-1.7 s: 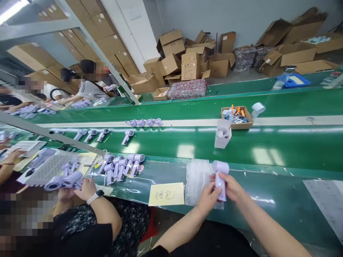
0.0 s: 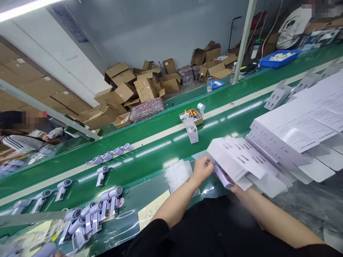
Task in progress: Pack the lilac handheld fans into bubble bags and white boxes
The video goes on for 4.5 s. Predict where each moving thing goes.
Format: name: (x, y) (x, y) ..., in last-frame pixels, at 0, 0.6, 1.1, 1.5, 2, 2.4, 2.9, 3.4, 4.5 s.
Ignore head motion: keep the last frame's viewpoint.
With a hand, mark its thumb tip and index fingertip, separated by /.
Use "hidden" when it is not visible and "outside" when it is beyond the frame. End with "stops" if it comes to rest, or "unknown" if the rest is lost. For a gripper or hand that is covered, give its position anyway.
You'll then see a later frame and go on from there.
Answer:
lilac handheld fan: (230, 181) (250, 159) (241, 166) (219, 180) (224, 199) (190, 173) (191, 160) (199, 159) hidden
clear bubble bag: (203, 157) (223, 137) (218, 145) (216, 181) (222, 195) (191, 169) (187, 158) (195, 153) hidden
white product box: hidden hidden hidden hidden (263, 141) (248, 145) (201, 163) (201, 168) (201, 164)
left hand: (212, 168)/(214, 168) (237, 147)/(239, 147) (226, 160)/(227, 159) (206, 180)/(206, 176) (215, 190)/(210, 189) (178, 166)/(180, 171) (182, 158)/(180, 161) (200, 158)/(194, 156) (200, 169)/(202, 162)

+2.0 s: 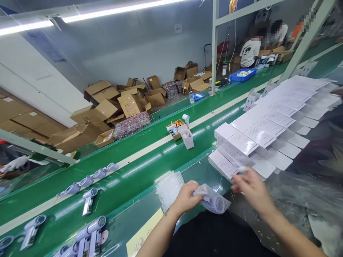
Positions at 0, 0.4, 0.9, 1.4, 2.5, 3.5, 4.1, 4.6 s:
lilac handheld fan: (212, 201) (180, 181) (180, 169) (187, 167) hidden hidden hidden hidden
clear bubble bag: (212, 199) (181, 179) (176, 168) (184, 162) hidden (162, 149) hidden hidden
white product box: (236, 141) (227, 147) (192, 171) (192, 176) (192, 173) (166, 152) (175, 146) (175, 146)
left hand: (205, 196)/(201, 196) (167, 178)/(170, 183) (171, 169)/(169, 172) (188, 166)/(183, 164) (191, 177)/(191, 170) (187, 210)/(184, 200) (167, 203)/(163, 203) (156, 204)/(160, 207)
right hand: (231, 177)/(234, 174) (242, 170)/(238, 166) (197, 178)/(193, 170) (191, 182)/(189, 171) (194, 180)/(189, 172) (165, 154)/(160, 146) (182, 197)/(182, 195) (183, 191)/(184, 192)

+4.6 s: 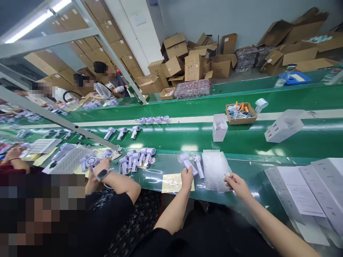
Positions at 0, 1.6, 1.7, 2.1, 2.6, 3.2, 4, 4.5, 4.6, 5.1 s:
lilac handheld fan: (188, 164) (266, 198) (266, 200) (268, 210) (259, 192) (223, 155) (255, 168) hidden hidden hidden
clear bubble bag: (217, 170) (245, 167) (240, 174) (266, 205) (257, 190) (219, 154) (253, 166) (232, 139) (224, 129) hidden
white product box: hidden hidden hidden hidden (312, 188) (268, 192) (255, 172) (237, 137) (227, 127) (222, 126)
left hand: (193, 166)/(195, 171) (252, 185)/(252, 187) (251, 185)/(249, 187) (261, 196)/(255, 198) (259, 190)/(260, 179) (210, 148)/(210, 148) (254, 171)/(253, 164) (205, 158)/(202, 158) (201, 162)/(197, 164) (201, 160)/(203, 166)
right hand: (224, 176)/(224, 177) (260, 187)/(263, 188) unknown

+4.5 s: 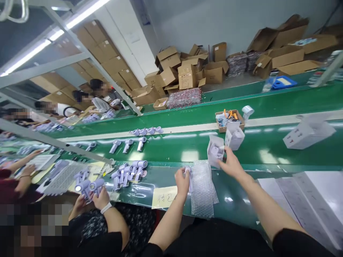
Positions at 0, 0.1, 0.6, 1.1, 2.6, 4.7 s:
clear bubble bag: (217, 151) (209, 140) hidden hidden hidden hidden
white product box: (216, 151) (208, 140) (203, 139) stops
lilac handheld fan: (188, 176) (187, 175) (186, 172) (218, 196) (243, 228) (219, 179)
clear bubble bag: hidden (202, 186) (202, 186) (203, 192) (214, 175) (216, 173)
white product box: hidden hidden hidden hidden (273, 207) (261, 209)
left hand: (191, 172)/(189, 172) (190, 175)/(186, 177) (188, 174)/(191, 180) (198, 215)/(199, 216) (227, 205)/(229, 207) (205, 169)/(204, 170)
right hand: (217, 160)/(219, 148) (210, 149)/(211, 137) (200, 159)/(202, 155) (221, 192)/(220, 187) (236, 205)/(235, 195) (261, 222)/(268, 225)

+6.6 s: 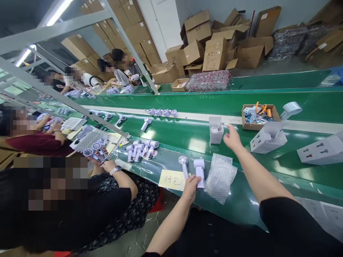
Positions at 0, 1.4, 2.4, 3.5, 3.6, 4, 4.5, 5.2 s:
white product box: (216, 131) (257, 138) stops
lilac handheld fan: (199, 172) (233, 225) (262, 238) (276, 245) (272, 233) (249, 215) (260, 186) (271, 190)
clear bubble bag: (221, 178) (228, 186) (250, 192) (272, 242) (268, 229) (244, 211) (254, 178) (263, 182)
white product box: hidden hidden hidden hidden outside outside (276, 200) (272, 203)
left hand: (201, 176)/(201, 179) (218, 189)/(221, 192) (243, 215)/(245, 217) outside/(285, 226) (277, 228)/(268, 213) (253, 203)/(253, 205) (240, 160)/(242, 162) (263, 180)/(259, 174)
right hand: (221, 137)/(223, 129) (229, 221)/(228, 204) (257, 229)/(259, 225) outside outside outside (270, 213)/(273, 207) (262, 202)/(271, 194)

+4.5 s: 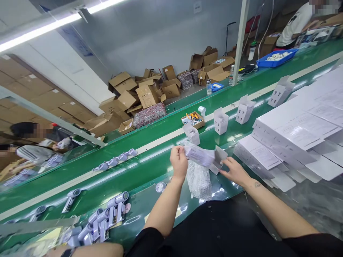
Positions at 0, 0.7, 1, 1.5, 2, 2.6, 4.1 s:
lilac handheld fan: (199, 156) (209, 155) (216, 154) hidden hidden hidden hidden
clear bubble bag: (198, 155) (207, 154) (215, 152) (213, 158) (187, 144) hidden hidden
white product box: (218, 160) (219, 163) (219, 162) (214, 159) (187, 143) (177, 140) (177, 140)
lilac handheld fan: (161, 188) (161, 188) (161, 188) (161, 188) (162, 188) (173, 177) (221, 190)
clear bubble bag: hidden hidden hidden hidden (194, 175) (189, 173) (207, 166)
left hand: (183, 149)/(185, 150) (203, 153)/(200, 151) (217, 151)/(212, 146) (220, 166)/(216, 155) (170, 182)/(164, 185) (179, 179)/(178, 179) (210, 188)/(213, 189)
right hand: (221, 170)/(220, 165) (216, 168)/(216, 159) (216, 167)/(217, 157) (216, 168)/(215, 156) (191, 148)/(188, 138) (181, 156)/(181, 155) (215, 184)/(217, 181)

